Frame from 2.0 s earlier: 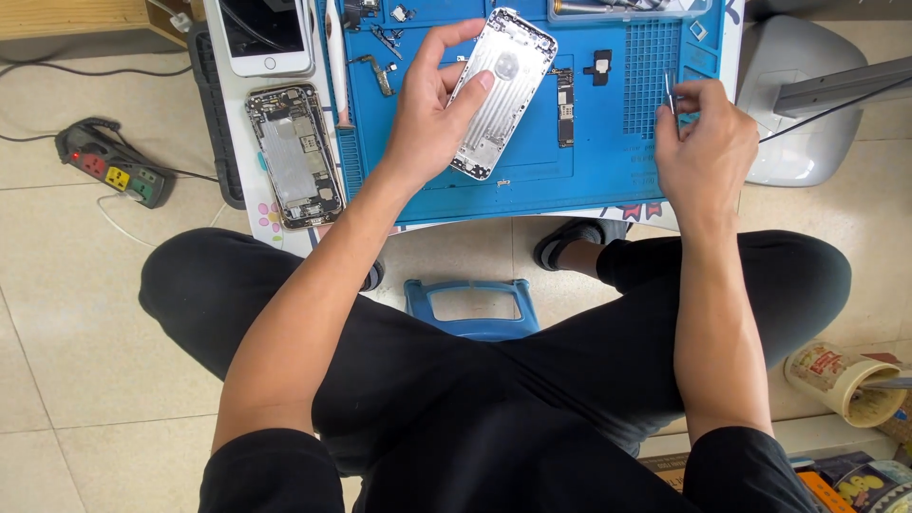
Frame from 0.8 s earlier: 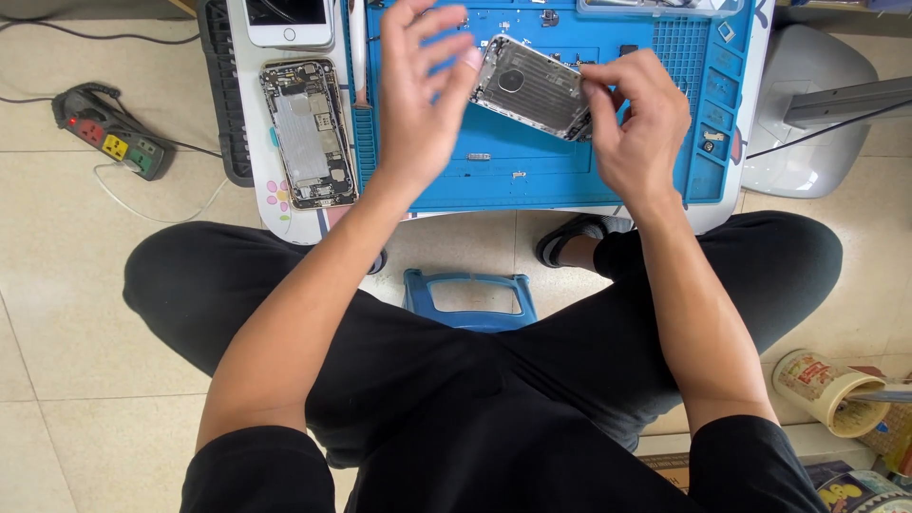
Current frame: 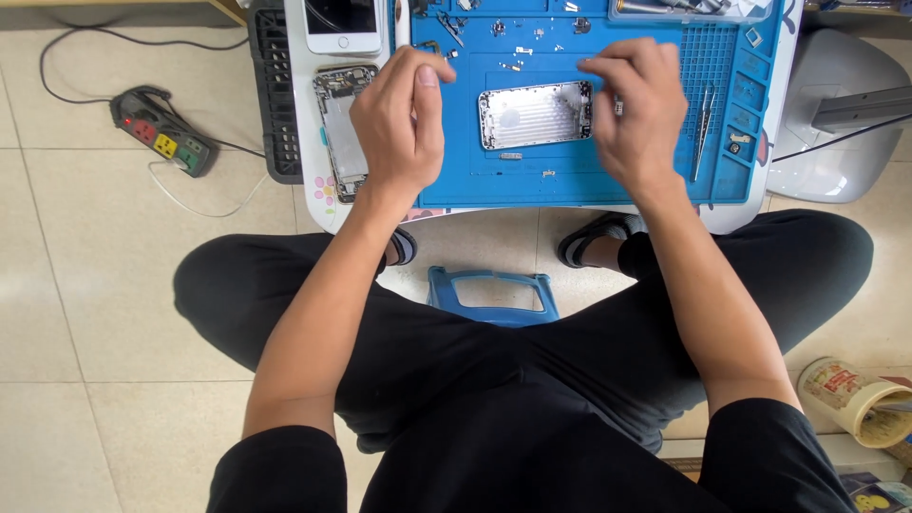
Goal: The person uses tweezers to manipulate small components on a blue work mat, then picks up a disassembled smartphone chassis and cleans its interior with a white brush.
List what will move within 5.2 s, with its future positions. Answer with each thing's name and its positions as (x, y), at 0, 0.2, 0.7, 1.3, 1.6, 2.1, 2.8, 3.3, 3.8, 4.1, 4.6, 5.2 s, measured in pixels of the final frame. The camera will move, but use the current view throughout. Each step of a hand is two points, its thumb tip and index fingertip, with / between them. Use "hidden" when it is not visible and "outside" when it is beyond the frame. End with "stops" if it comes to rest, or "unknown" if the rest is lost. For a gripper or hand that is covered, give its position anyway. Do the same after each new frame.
left hand: (426, 69)/(448, 85) (424, 76)/(452, 94) (462, 99)/(486, 119) (213, 48)/outside (101, 116)/(97, 100) (182, 110)/(158, 101) (264, 133)/(270, 130) (264, 116)/(274, 114) (245, 118)/(265, 116) (250, 107)/(266, 102) (243, 88)/(244, 77) (277, 103)/(285, 96)
right hand: (614, 77)/(586, 66) (702, 93)/(673, 106) outside outside/(907, 93) (841, 77)/(821, 86) (840, 116)/(843, 107) (829, 144)/(796, 131) (835, 150)/(823, 131) (824, 160)/(810, 163) (826, 169)/(810, 161) (756, 246)/(708, 240) outside

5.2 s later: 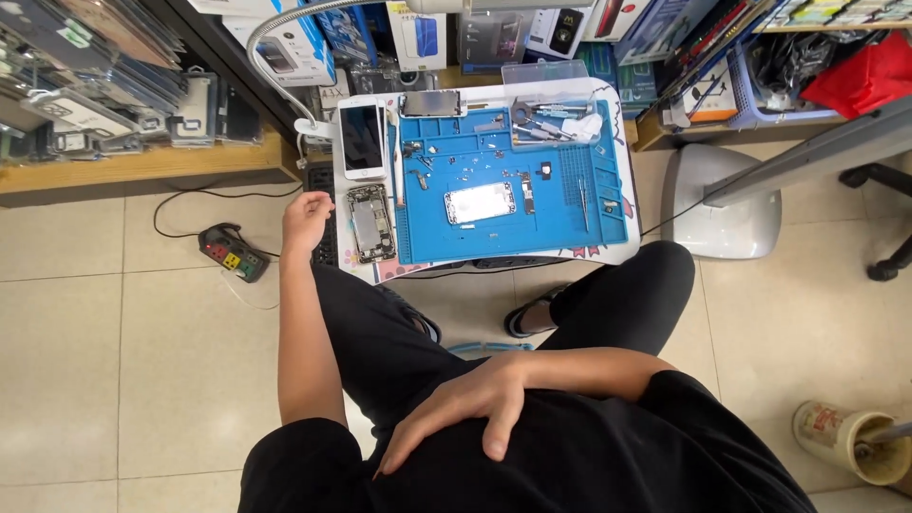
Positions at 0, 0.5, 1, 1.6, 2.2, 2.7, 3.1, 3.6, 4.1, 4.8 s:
white toothbrush: (398, 161) (398, 161) (398, 161) (398, 161) (398, 161) (398, 161) (398, 161) (398, 161) (392, 166) (573, 254)
left hand: (327, 201)/(331, 199) (336, 206)/(338, 202) (324, 198)/(328, 194) (313, 192)/(317, 190) (314, 195)/(319, 191) (315, 198)/(320, 194) (342, 195)/(345, 192) (411, 198)/(401, 182) (381, 202)/(376, 193) (541, 311)/(545, 301)
right hand: (498, 456)/(391, 469) (548, 489)/(447, 504) (484, 423)/(397, 456) (435, 394)/(420, 432) (504, 466)/(423, 462) (484, 502)/(405, 507) (477, 383)/(430, 362) (552, 271)/(548, 268) (503, 276)/(497, 274) (550, 265)/(543, 259)

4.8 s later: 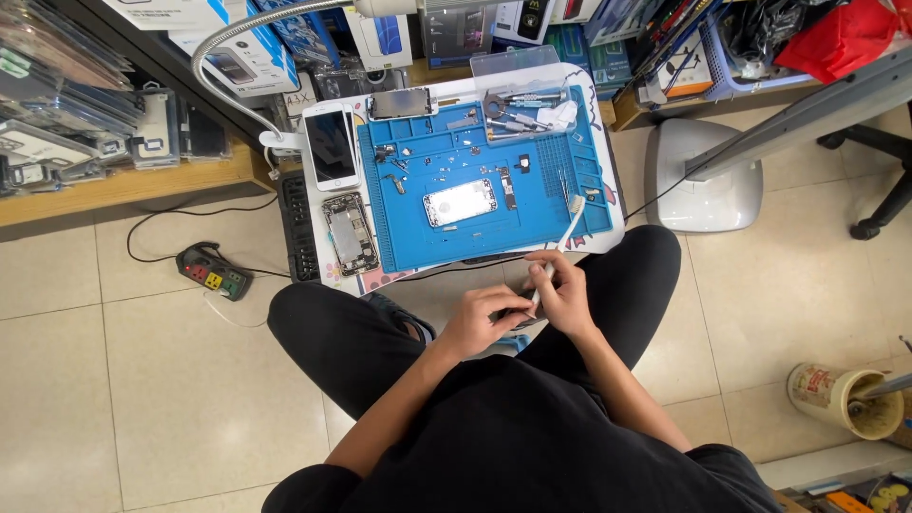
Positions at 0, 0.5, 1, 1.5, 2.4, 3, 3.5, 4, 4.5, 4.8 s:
silver phone back housing: (460, 202) (460, 202) (460, 202) (460, 202) (460, 202) (460, 202) (459, 176) (434, 136) stops
white toothbrush: (557, 252) (555, 256) (529, 235) (532, 244) (585, 201) (479, 166) (505, 131) (483, 178) (474, 180) (470, 184)
left hand: (529, 315)/(532, 305) (506, 291)/(509, 282) (468, 265)/(456, 263) (465, 275)/(471, 273) (460, 249)/(463, 250) (398, 147)/(403, 161) (432, 158)/(427, 139) (410, 137)/(417, 117) (416, 141)/(425, 125) (415, 142)/(423, 126)
right hand: (534, 265)/(527, 260) (517, 276)/(534, 264) (481, 253)/(497, 247) (490, 256)/(494, 259) (557, 230)/(550, 226) (476, 183)/(478, 182) (482, 152)/(479, 150) (490, 181)/(482, 170) (477, 183)/(466, 172) (474, 185)/(460, 175)

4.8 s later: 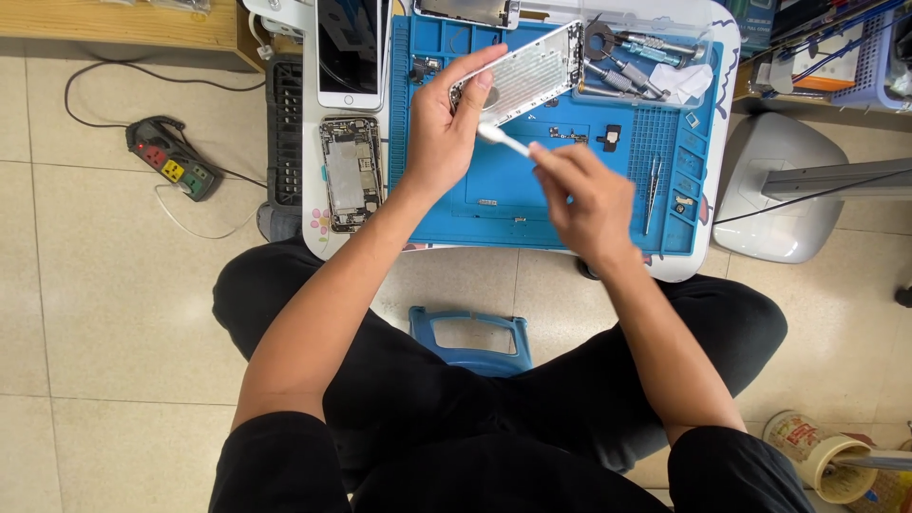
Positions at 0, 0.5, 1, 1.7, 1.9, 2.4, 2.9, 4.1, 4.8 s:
silver phone back housing: (517, 76) (513, 79) (517, 87) (533, 128) (526, 115) (502, 99) (501, 108) (522, 143) (481, 79)
white toothbrush: (542, 158) (603, 124) (539, 160) (569, 162) (594, 144) (610, 134) (590, 147) (624, 142) (565, 158)
left hand: (486, 75)/(504, 50) (482, 74)/(500, 50) (481, 78)/(500, 57) (510, 103)/(529, 93) (499, 91)/(521, 81) (474, 71)/(494, 60) (475, 74)/(493, 66) (504, 102)/(519, 103) (437, 58)/(512, 44)
right hand: (546, 161)/(534, 143) (597, 131)/(585, 116) (546, 157)/(532, 143) (557, 149)/(545, 143) (581, 140)/(565, 133) (609, 127)/(587, 118) (591, 139)/(577, 131) (595, 143)/(591, 124) (566, 153)/(568, 144)

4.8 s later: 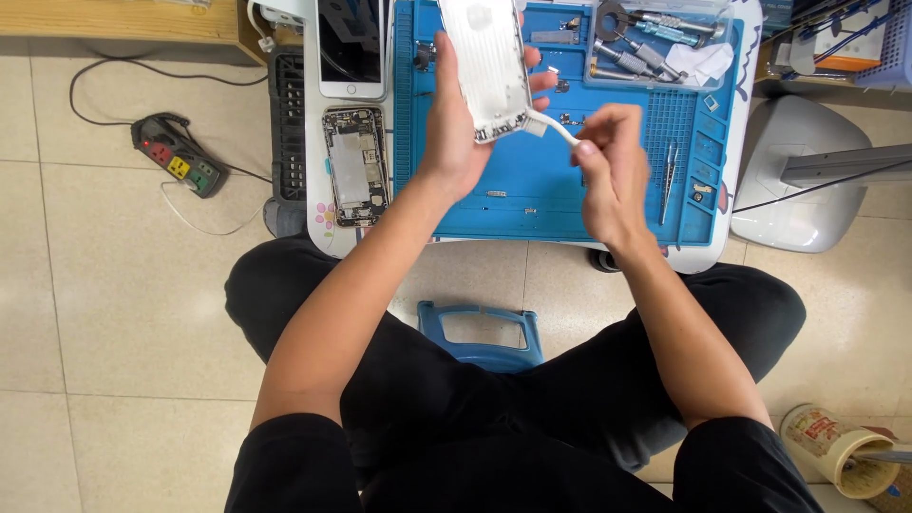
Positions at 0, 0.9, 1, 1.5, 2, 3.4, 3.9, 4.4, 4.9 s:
silver phone back housing: (489, 61) (493, 77) (489, 76) (502, 84) (476, 85) (518, 107) (521, 107) (531, 114) (536, 122)
white toothbrush: (579, 144) (556, 152) (577, 138) (553, 157) (576, 140) (627, 103) (629, 113) (632, 110) (615, 109)
left hand: (442, 39)/(522, 23) (447, 46)/(529, 36) (447, 43)/(528, 43) (454, 53)/(541, 51) (430, 51)/(514, 50) (487, 79)/(542, 84) (492, 81)/(547, 91) (501, 85)/(560, 99) (509, 92)/(569, 112)
right hand: (581, 139)/(582, 129) (548, 150)/(566, 162) (563, 138)/(581, 149) (539, 155)/(565, 163) (556, 143)/(576, 151) (610, 103)/(630, 121) (614, 108)/(634, 126) (624, 98)/(641, 114) (611, 100)/(626, 116)

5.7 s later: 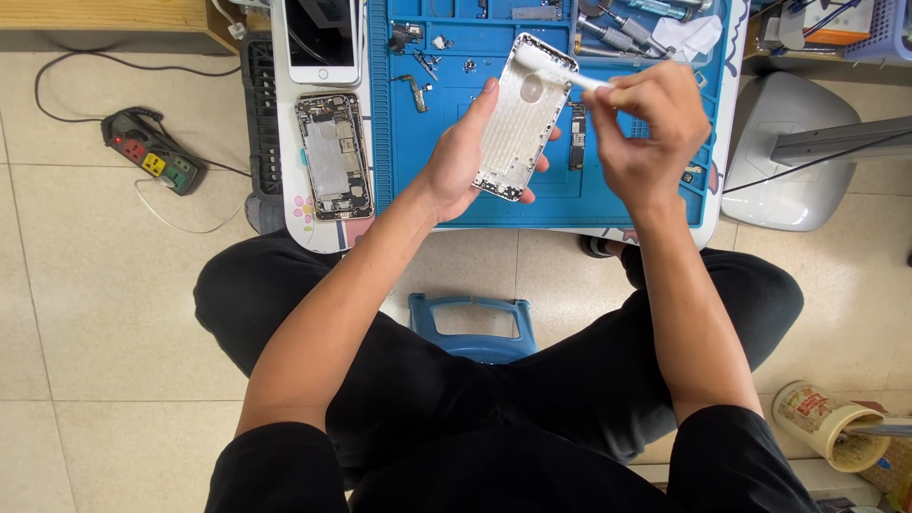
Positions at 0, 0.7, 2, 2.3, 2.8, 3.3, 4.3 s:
silver phone back housing: (523, 117) (524, 119) (522, 119) (518, 112) (507, 102) (499, 93) (495, 82)
white toothbrush: (600, 87) (585, 100) (597, 85) (599, 92) (621, 80) (609, 87) (580, 119)
left hand: (494, 84)/(554, 102) (496, 84)/(556, 104) (494, 89)/(552, 101) (490, 82)/(550, 96) (477, 74)/(538, 86) (467, 70)/(522, 70) (460, 59)/(519, 64)
right hand: (590, 81)/(606, 99) (578, 90)/(596, 107) (588, 80)/(606, 95) (590, 83)/(607, 98) (603, 78)/(620, 95) (596, 86)/(613, 101) (560, 123)/(580, 133)

